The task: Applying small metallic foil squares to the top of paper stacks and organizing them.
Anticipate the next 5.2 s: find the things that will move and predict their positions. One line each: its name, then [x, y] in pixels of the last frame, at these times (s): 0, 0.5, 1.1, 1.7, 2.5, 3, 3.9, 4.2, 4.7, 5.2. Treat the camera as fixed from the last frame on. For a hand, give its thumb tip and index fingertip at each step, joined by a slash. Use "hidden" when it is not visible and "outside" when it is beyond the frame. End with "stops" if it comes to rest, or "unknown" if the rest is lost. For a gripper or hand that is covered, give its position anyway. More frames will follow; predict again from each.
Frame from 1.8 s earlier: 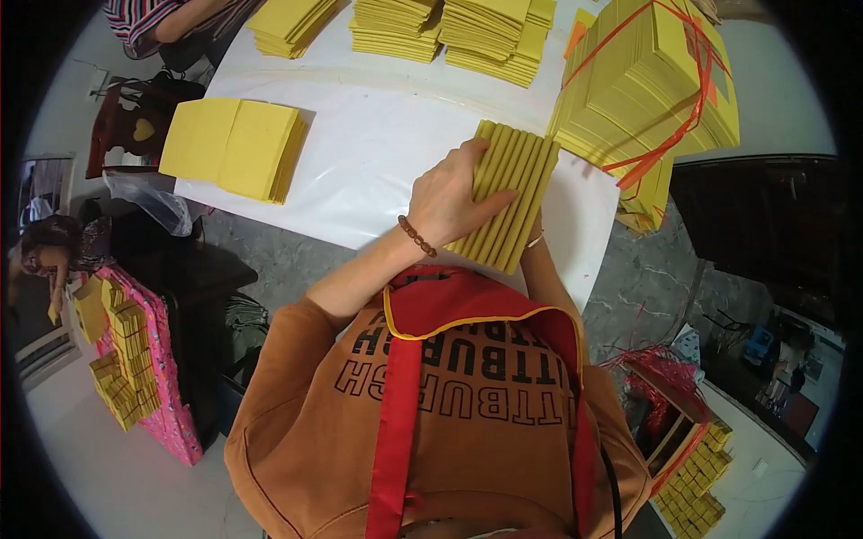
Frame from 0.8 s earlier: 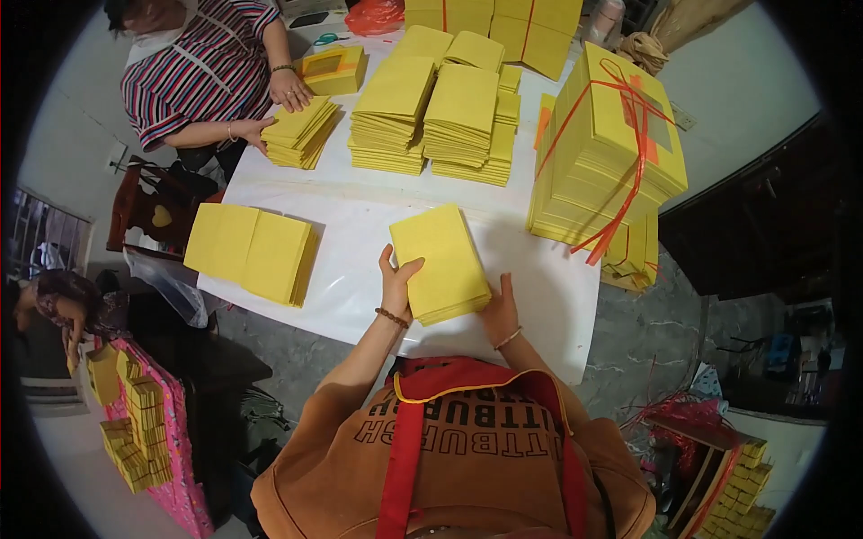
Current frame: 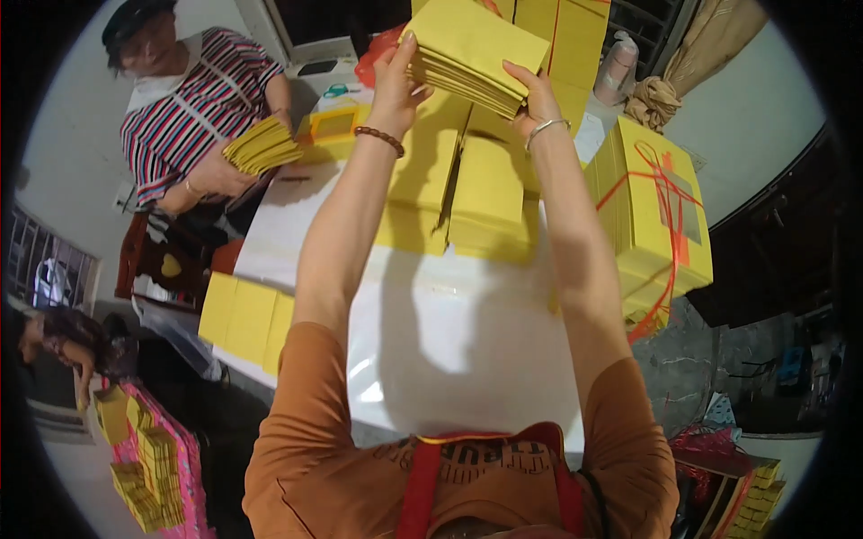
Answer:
small stack of folded yellow paper: [472, 57] [476, 80] [476, 99] stops
left hand: [397, 37]/[393, 43] [440, 59]/[445, 74] [426, 116]/[422, 131] [434, 122]/[441, 126] [441, 78]/[454, 84] [433, 80]/[446, 83] [445, 66]/[445, 64] [444, 63]/[444, 64] [446, 65]/[440, 66] [457, 85]/[457, 95]
right hand: [503, 64]/[521, 56] [501, 70]/[497, 80] [502, 93]/[498, 106] [504, 88]/[499, 101] [499, 89]/[499, 103] [500, 85]/[498, 100] [512, 80]/[515, 98] [516, 74]/[527, 94] [513, 76]/[524, 94] [500, 103]/[526, 103]

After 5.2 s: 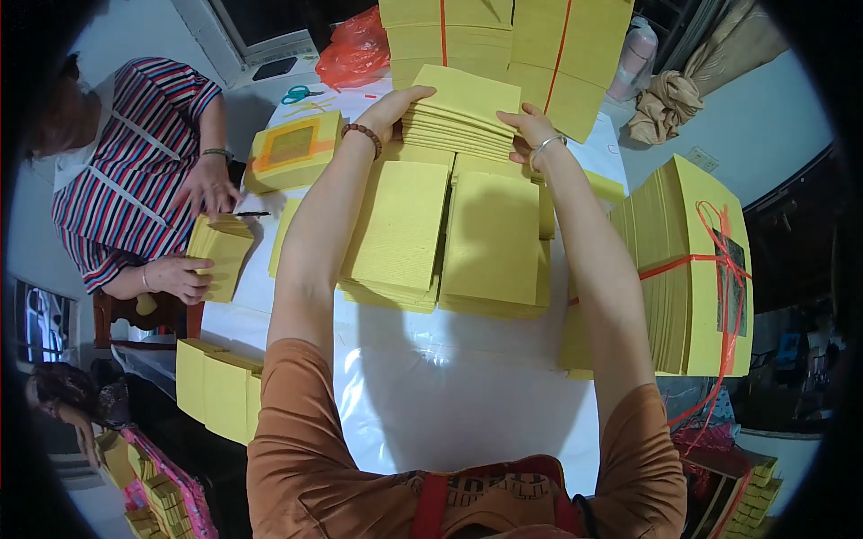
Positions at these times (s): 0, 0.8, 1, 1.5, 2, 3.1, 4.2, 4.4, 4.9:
left hand: [433, 90]/[434, 101] [432, 96]/[428, 98] [432, 100]/[419, 96] [441, 75]/[405, 73] [423, 68]/[412, 76] [429, 101]/[423, 107] [416, 82]/[402, 79] [437, 117]/[424, 98] [685, 260]/[681, 236]
right hand: [493, 113]/[525, 106] [499, 112]/[499, 116] [493, 111]/[495, 114] [502, 85]/[502, 100] [513, 82]/[512, 97] [507, 107]/[510, 123] [478, 234]/[522, 183] [476, 416]/[472, 395] [698, 366]/[699, 355]

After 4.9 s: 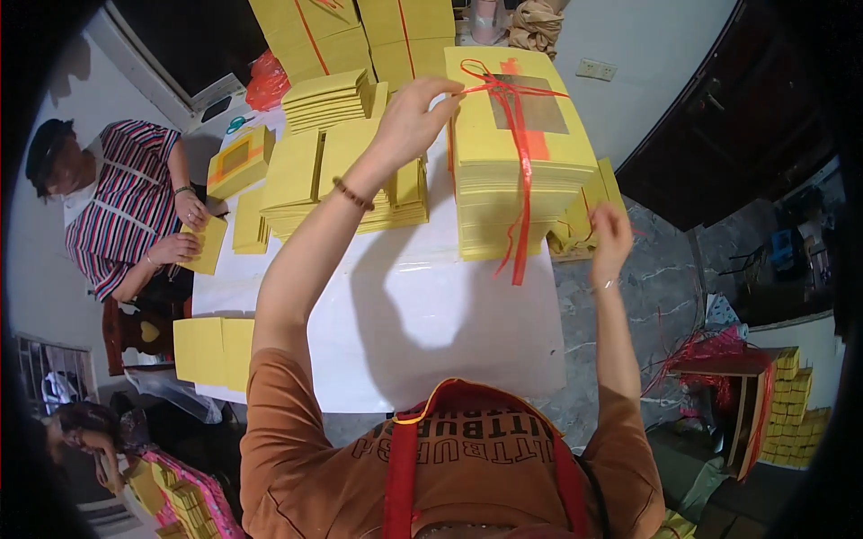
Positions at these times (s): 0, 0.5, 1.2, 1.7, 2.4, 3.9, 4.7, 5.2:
red plastic string: [502, 89] [502, 89] [472, 106] [509, 73] [504, 47] [419, 137] stops
left hand: [456, 99]/[458, 90] [477, 86]/[483, 62] [506, 78]/[498, 73] [477, 71]/[478, 59] [487, 33]/[474, 10] [442, 173]/[429, 137] [483, 214]/[494, 165] [484, 213]/[495, 164]
right hand: [593, 213]/[592, 203] [511, 90]/[504, 76] [506, 92]/[497, 85] [564, 8]/[546, 7] [530, 80]/[517, 57] [577, 187]/[560, 179] [499, 221]/[557, 206] [498, 220]/[559, 205]

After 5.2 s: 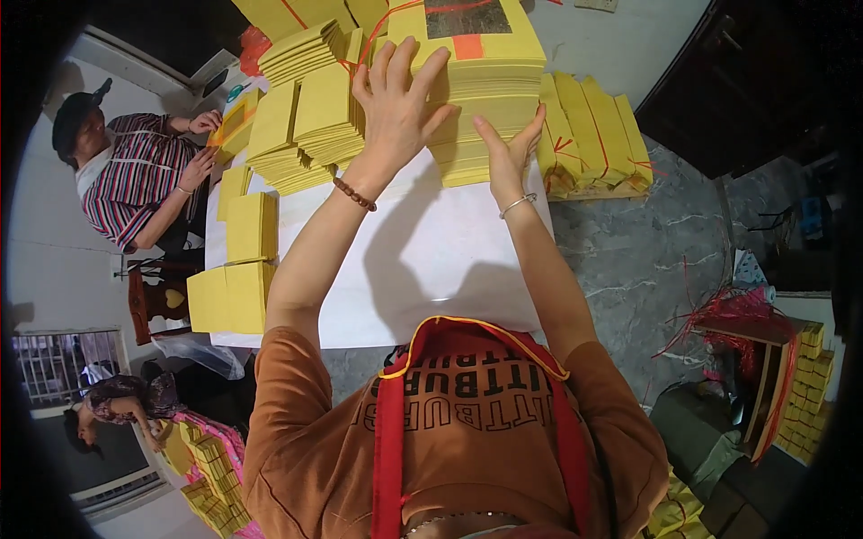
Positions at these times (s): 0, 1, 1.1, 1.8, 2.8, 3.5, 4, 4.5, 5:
left hand: [452, 108]/[445, 54] [453, 115]/[425, 55] [453, 115]/[425, 54] [446, 115]/[440, 60] [465, 127]/[473, 80] [469, 128]/[480, 85] [468, 127]/[479, 85] [466, 124]/[477, 84] [470, 126]/[472, 72]
right hand: [474, 120]/[544, 108] [514, 119]/[520, 101] [513, 118]/[519, 101] [478, 132]/[537, 113] [477, 130]/[530, 112] [478, 134]/[532, 115] [475, 134]/[533, 119] [472, 131]/[526, 116] [472, 130]/[524, 115]

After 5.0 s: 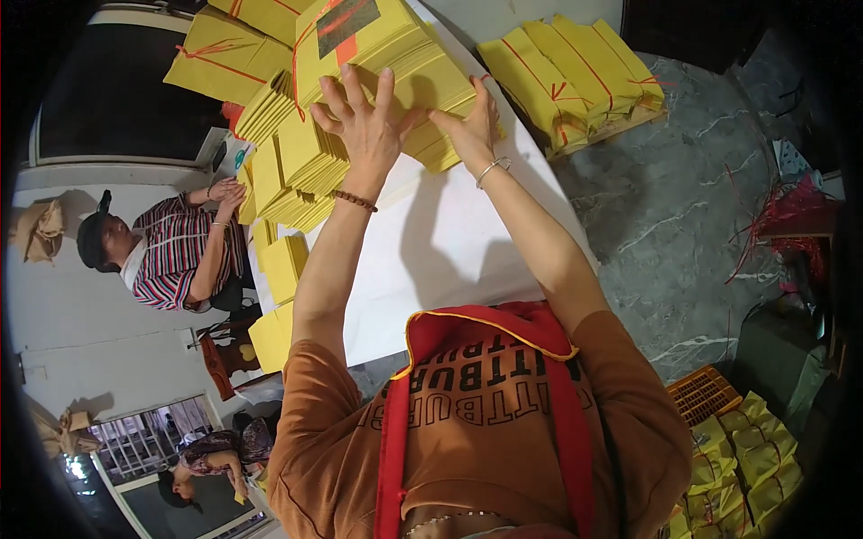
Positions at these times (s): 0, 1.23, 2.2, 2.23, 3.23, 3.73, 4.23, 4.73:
tall stack of foil-topped yellow paper: [384, 70] [401, 62] [391, 68] [390, 68] [388, 64] [390, 62] [385, 85] [378, 91]
left hand: [422, 113]/[387, 68] [411, 100]/[394, 62] stops
right hand: [430, 115]/[475, 79] [428, 109]/[473, 78] [437, 102]/[446, 91] [436, 102]/[446, 91] [431, 104]/[451, 88] [437, 101]/[454, 89] [452, 98]/[466, 84] [433, 65]/[444, 45]

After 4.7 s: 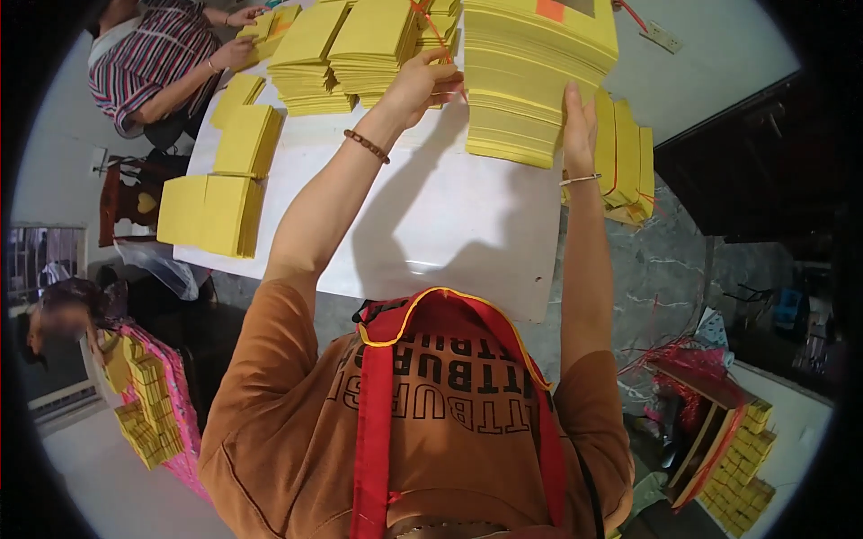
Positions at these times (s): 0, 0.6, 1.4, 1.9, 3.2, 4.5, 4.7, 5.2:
tall stack of foil-topped yellow paper: [533, 65] [542, 59] [550, 54] [546, 48] [538, 55] stops
left hand: [456, 66]/[445, 53] [468, 54]/[470, 56] [474, 51]/[469, 43] [477, 53]/[474, 47] [509, 96]/[546, 55] [514, 95]/[547, 51] [512, 94]/[550, 61] [504, 83]/[512, 72]
right hand: [571, 82]/[580, 71] [580, 80]/[578, 76] [550, 90]/[570, 77] [544, 92]/[582, 68] [544, 96]/[582, 88] stops

